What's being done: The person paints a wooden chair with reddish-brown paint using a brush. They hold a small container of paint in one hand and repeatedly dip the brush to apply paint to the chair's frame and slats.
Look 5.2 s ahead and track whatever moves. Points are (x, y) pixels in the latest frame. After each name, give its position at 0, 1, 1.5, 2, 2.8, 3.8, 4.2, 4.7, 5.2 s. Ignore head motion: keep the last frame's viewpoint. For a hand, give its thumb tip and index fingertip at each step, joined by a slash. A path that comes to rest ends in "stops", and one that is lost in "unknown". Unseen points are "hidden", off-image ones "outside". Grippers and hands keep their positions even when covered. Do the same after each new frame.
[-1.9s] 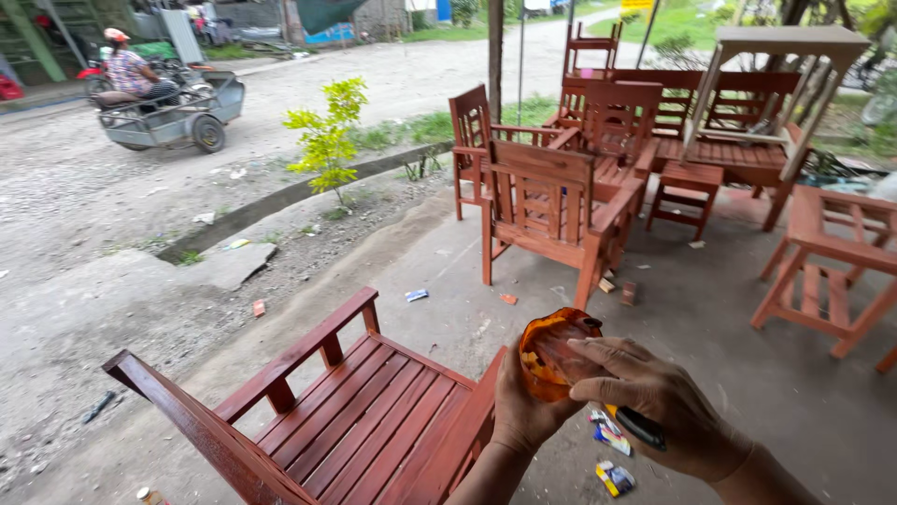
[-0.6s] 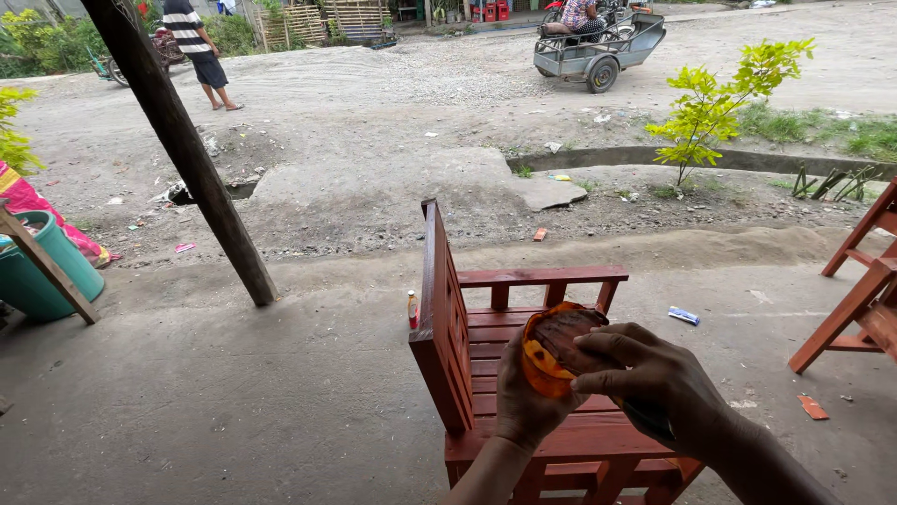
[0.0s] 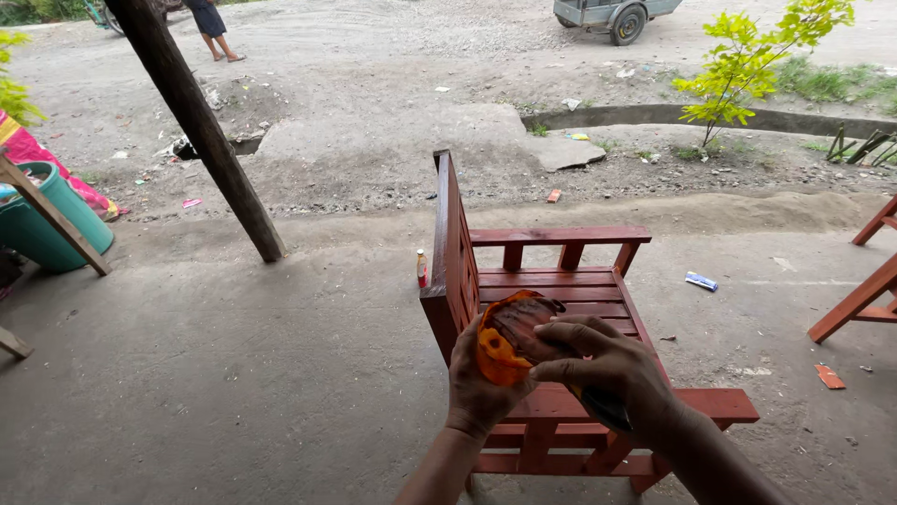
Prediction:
orange plastic paint cup: (505, 344) (435, 421) (437, 398) (437, 391) (438, 386) (431, 351) (422, 339) (410, 339) (418, 350)
paintbrush with yellow and black handle: (561, 362) (476, 436) (479, 432) (537, 361) (487, 370) (455, 299) (456, 294) (473, 327) (484, 360)
left hand: (542, 368)/(490, 309) (462, 442)/(417, 400) (461, 413)/(418, 380) (456, 412)/(420, 377) (461, 408)/(411, 374) (456, 378)/(405, 341) (451, 361)/(398, 328) (438, 362)/(388, 330) (446, 369)/(393, 342)
right hand: (551, 389)/(533, 377) (473, 457)/(459, 451) (474, 443)/(460, 439) (539, 365)/(541, 353) (475, 379)/(469, 377) (450, 303)/(442, 309) (456, 302)/(443, 309) (472, 346)/(459, 344) (482, 378)/(473, 378)

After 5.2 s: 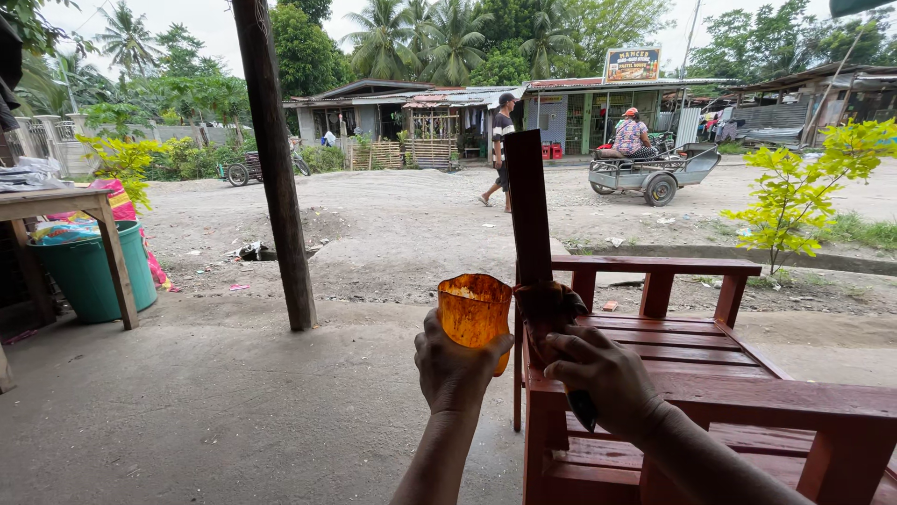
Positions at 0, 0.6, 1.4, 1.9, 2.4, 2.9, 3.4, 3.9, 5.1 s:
orange plastic paint cup: (474, 313) (471, 350) (472, 365) (473, 385) (454, 406) (459, 411) (472, 409) (478, 414) (469, 438)
paintbrush with yellow and black handle: (563, 344) (588, 311) (554, 342) (591, 377) (580, 436) (685, 409) (545, 393) (750, 393) (633, 435)
left hand: (512, 338)/(441, 307) (508, 376)/(435, 342) (513, 391)/(439, 356) (515, 405)/(438, 374) (501, 423)/(419, 398) (502, 433)/(422, 404) (518, 433)/(437, 398) (522, 439)/(444, 410) (514, 466)/(433, 433)
right hand: (560, 376)/(548, 368) (571, 333)/(570, 322) (555, 357)/(550, 351) (572, 392)/(573, 381) (566, 448)/(571, 437) (661, 416)/(666, 407) (540, 388)/(538, 400) (753, 413)/(742, 395) (616, 443)/(628, 441)

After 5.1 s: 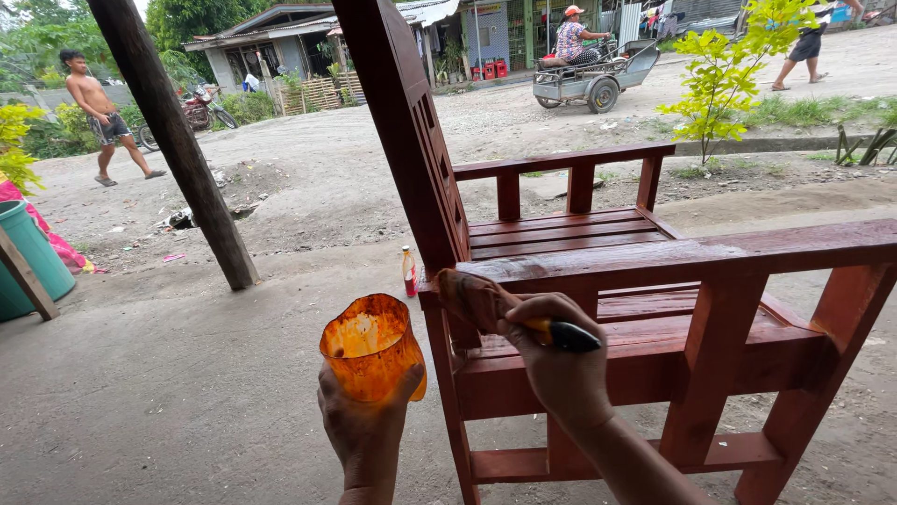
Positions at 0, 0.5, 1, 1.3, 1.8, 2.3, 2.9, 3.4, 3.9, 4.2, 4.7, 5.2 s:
orange plastic paint cup: (371, 349) (492, 340) (528, 338) (570, 329) (684, 325) (656, 335) (658, 336) (584, 345) (453, 376) (417, 390) (406, 392) (414, 383)
paintbrush with yellow and black handle: (514, 313) (807, 292) (691, 312) (869, 300) outside outside outside (795, 297) (587, 327) (484, 353) (501, 342) (515, 334)
left hand: (416, 366)/(335, 352) (538, 370)/(455, 333) (577, 371)/(484, 326) (619, 366)/(536, 317) (735, 367)/(644, 305) (708, 375)/(617, 322) (711, 376)/(620, 320) (636, 384)/(547, 332) (498, 405)/(414, 374) (464, 416)/(379, 392) (453, 411)/(365, 393) (461, 407)/(375, 386)
right hand: (501, 324)/(510, 319) (793, 298)/(814, 310) (678, 327)/(691, 332) (849, 298)/(871, 305) outside outside outside (766, 301)/(782, 312) (563, 334)/(575, 338) (471, 368)/(479, 371) (493, 348)/(496, 348) (495, 347)/(499, 346)

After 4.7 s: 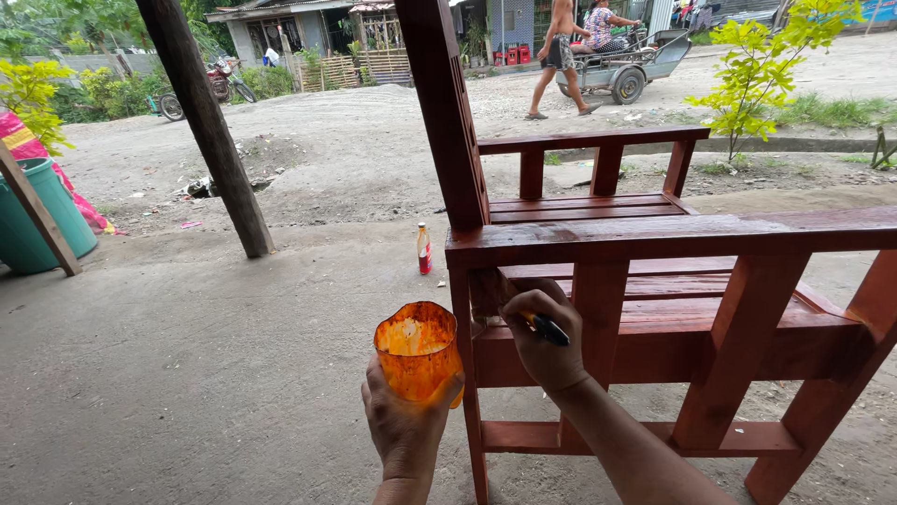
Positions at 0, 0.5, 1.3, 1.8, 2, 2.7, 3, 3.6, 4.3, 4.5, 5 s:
orange plastic paint cup: (418, 352) (427, 344) (433, 352) (436, 353) (429, 355) (442, 371) (468, 396) (491, 425) (482, 413) (474, 410) (465, 411)
paintbrush with yellow and black handle: (516, 309) (530, 302) (530, 325) (525, 332) (519, 320) (516, 328) (553, 319) (524, 435) (547, 338) (522, 334) (530, 326)
left hand: (464, 373)/(377, 351) (472, 369)/(388, 345) (478, 378)/(394, 349) (481, 379)/(394, 353) (475, 381)/(390, 354) (488, 398)/(400, 362) (510, 426)/(426, 373) (549, 436)/(460, 380) (516, 449)/(438, 395) (510, 448)/(433, 395) (500, 446)/(421, 397)
right hand: (507, 314)/(510, 314) (509, 314)/(514, 312) (511, 325)/(521, 318) (506, 336)/(514, 331) (515, 339)/(509, 338) (522, 337)/(510, 336) (544, 337)/(548, 333) (520, 466)/(529, 458) (548, 352)/(546, 350) (517, 352)/(509, 352) (524, 340)/(522, 336)

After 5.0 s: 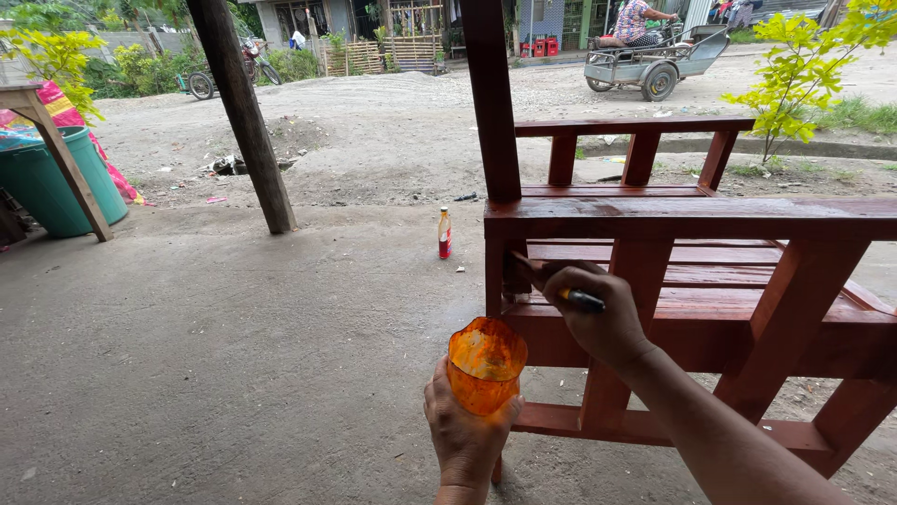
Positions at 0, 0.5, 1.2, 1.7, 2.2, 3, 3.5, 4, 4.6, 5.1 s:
orange plastic paint cup: (485, 365) (472, 357) (465, 355) (460, 353) (454, 356) (463, 356) (453, 360) (446, 362) (451, 362) (460, 359)
paintbrush with yellow and black handle: (555, 285) (540, 295) (545, 312) (573, 298) (545, 309) (561, 304) (576, 292) (568, 298) (574, 294) (563, 317)
left hand: (518, 399)/(443, 350) (512, 383)/(427, 341) (507, 379)/(420, 343) (505, 377)/(414, 340) (499, 381)/(411, 346) (508, 381)/(420, 348) (498, 379)/(409, 348) (494, 384)/(405, 350) (494, 384)/(407, 353) (504, 384)/(416, 351)
right hand: (548, 299)/(546, 294) (536, 299)/(528, 293) (540, 326)/(543, 333) (554, 302)/(557, 295) (530, 312)/(535, 313) (542, 299)/(551, 293) (577, 288)/(587, 283) (576, 280)/(571, 281) (554, 299)/(561, 295) (543, 315)/(548, 311)

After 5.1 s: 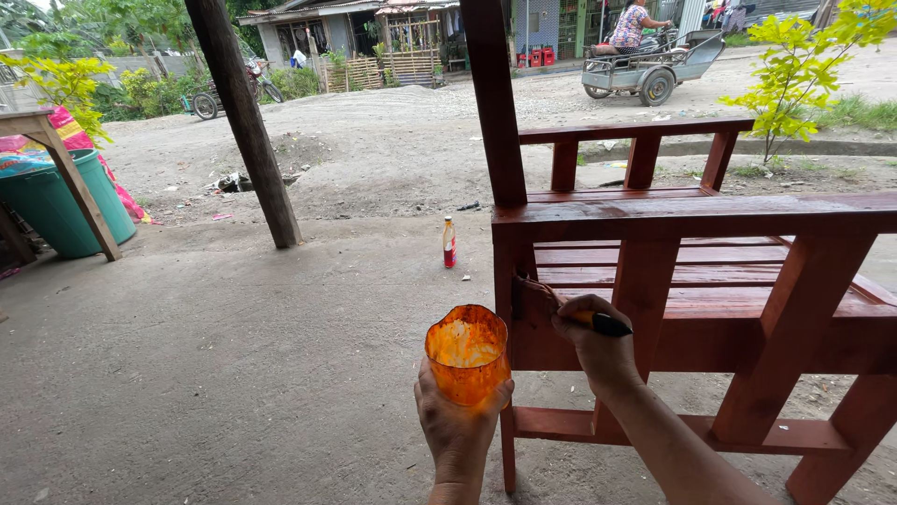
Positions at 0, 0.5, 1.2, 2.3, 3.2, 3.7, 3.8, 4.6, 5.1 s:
orange plastic paint cup: (467, 355) (462, 355) (464, 350) (453, 356) (463, 362) (468, 371) (469, 375) (464, 390) (468, 401)
paintbrush with yellow and black handle: (568, 310) (569, 312) (556, 301) (573, 318) (583, 431) (598, 409) (593, 437) (583, 469) (579, 462)
left hand: (512, 378)/(424, 349) (508, 376)/(424, 345) (514, 366)/(425, 338) (498, 376)/(417, 350) (506, 380)/(437, 358) (513, 393)/(441, 369) (513, 398)/(441, 372) (507, 415)/(436, 386) (509, 429)/(443, 397)
right hand: (548, 310)/(552, 305) (556, 313)/(562, 315) (540, 292)/(545, 287) (565, 308)/(574, 308) (562, 437)/(569, 437) (581, 409)/(590, 409) (580, 427)/(592, 427) (571, 455)/(578, 458) (585, 435)/(575, 429)

